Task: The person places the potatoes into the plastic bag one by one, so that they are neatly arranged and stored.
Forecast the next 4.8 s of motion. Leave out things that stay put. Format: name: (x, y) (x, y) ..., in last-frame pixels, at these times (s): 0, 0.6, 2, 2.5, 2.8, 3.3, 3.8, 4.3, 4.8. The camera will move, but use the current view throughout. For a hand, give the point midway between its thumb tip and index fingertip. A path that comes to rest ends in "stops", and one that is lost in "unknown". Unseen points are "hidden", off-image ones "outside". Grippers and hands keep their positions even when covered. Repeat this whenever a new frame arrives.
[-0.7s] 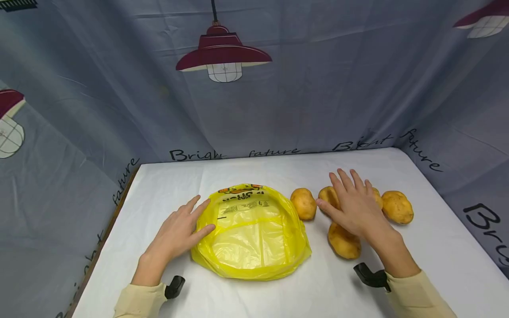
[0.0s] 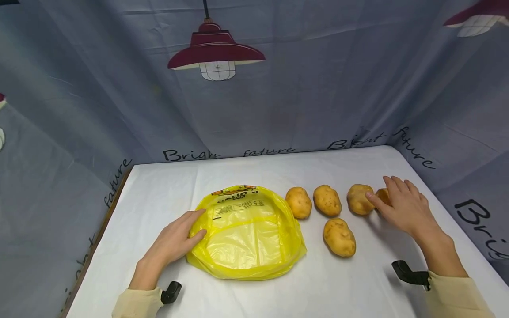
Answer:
yellow potato: (383, 198) (389, 203) (395, 205) (400, 206) (402, 206) (410, 200) (407, 196) (397, 192) (373, 185)
right hand: (384, 186) (399, 191) (407, 194) (412, 196) (415, 196) (418, 188) (417, 183) (406, 179) (375, 172)

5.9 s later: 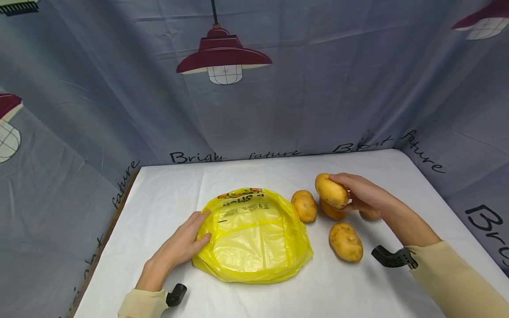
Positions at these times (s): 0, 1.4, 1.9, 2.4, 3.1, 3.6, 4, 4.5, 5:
yellow potato: (332, 191) (288, 199) (275, 203) (267, 201) (258, 206) hidden hidden hidden hidden
right hand: (333, 179) (288, 189) (274, 192) (267, 197) (262, 208) (267, 212) (270, 211) (270, 210) (267, 205)

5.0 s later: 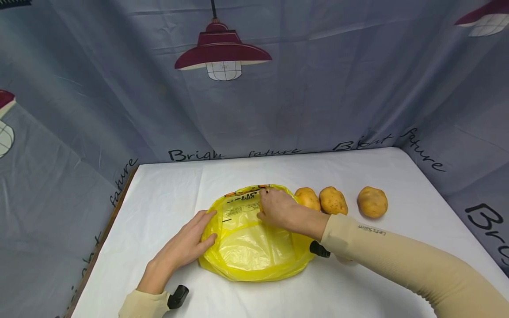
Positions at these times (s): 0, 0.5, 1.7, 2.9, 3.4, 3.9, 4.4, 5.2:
right hand: (266, 204) (255, 209) (290, 192) (371, 186) (376, 190) (378, 194) (375, 192) (376, 186)

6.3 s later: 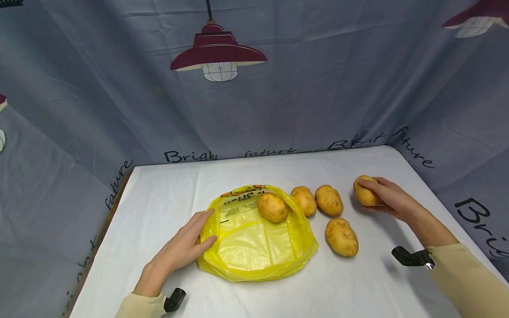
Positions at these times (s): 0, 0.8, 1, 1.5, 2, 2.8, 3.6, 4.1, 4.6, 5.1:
yellow potato: (367, 191) (348, 181) (344, 180) (328, 180) (309, 184) (284, 189) (263, 195) (253, 201) (248, 202) (242, 204)
right hand: (369, 180) (350, 171) (346, 170) (328, 170) (309, 174) (283, 180) (262, 187) (253, 197) (249, 198) (244, 202)

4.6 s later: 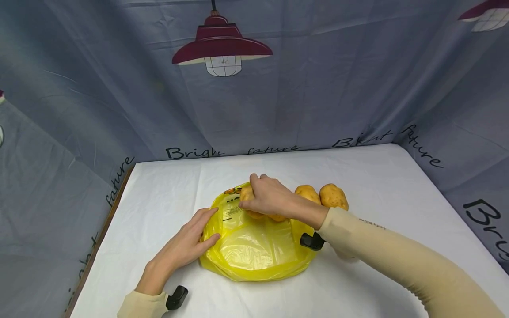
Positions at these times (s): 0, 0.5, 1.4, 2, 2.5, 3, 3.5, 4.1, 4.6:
yellow potato: (251, 201) (245, 203) (242, 208) (248, 210) (254, 212) stops
right hand: (252, 197) (247, 201) (248, 209) (244, 207) (236, 183) (259, 170) (293, 162) (340, 179) (369, 194)

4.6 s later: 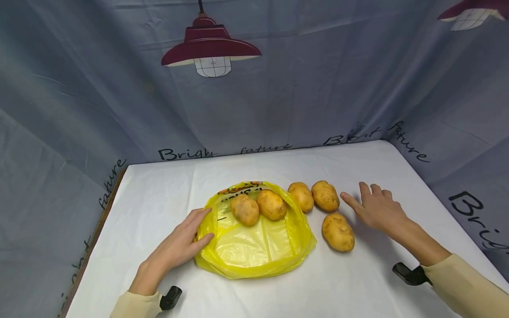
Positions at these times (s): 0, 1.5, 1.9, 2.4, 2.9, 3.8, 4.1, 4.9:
yellow potato: (338, 232) (338, 232) (338, 232) (338, 232) (347, 228) (337, 206) (326, 203) (298, 198)
right hand: (359, 190) (349, 214) (344, 217) (339, 225) (347, 218) (336, 199) (325, 195) (297, 194)

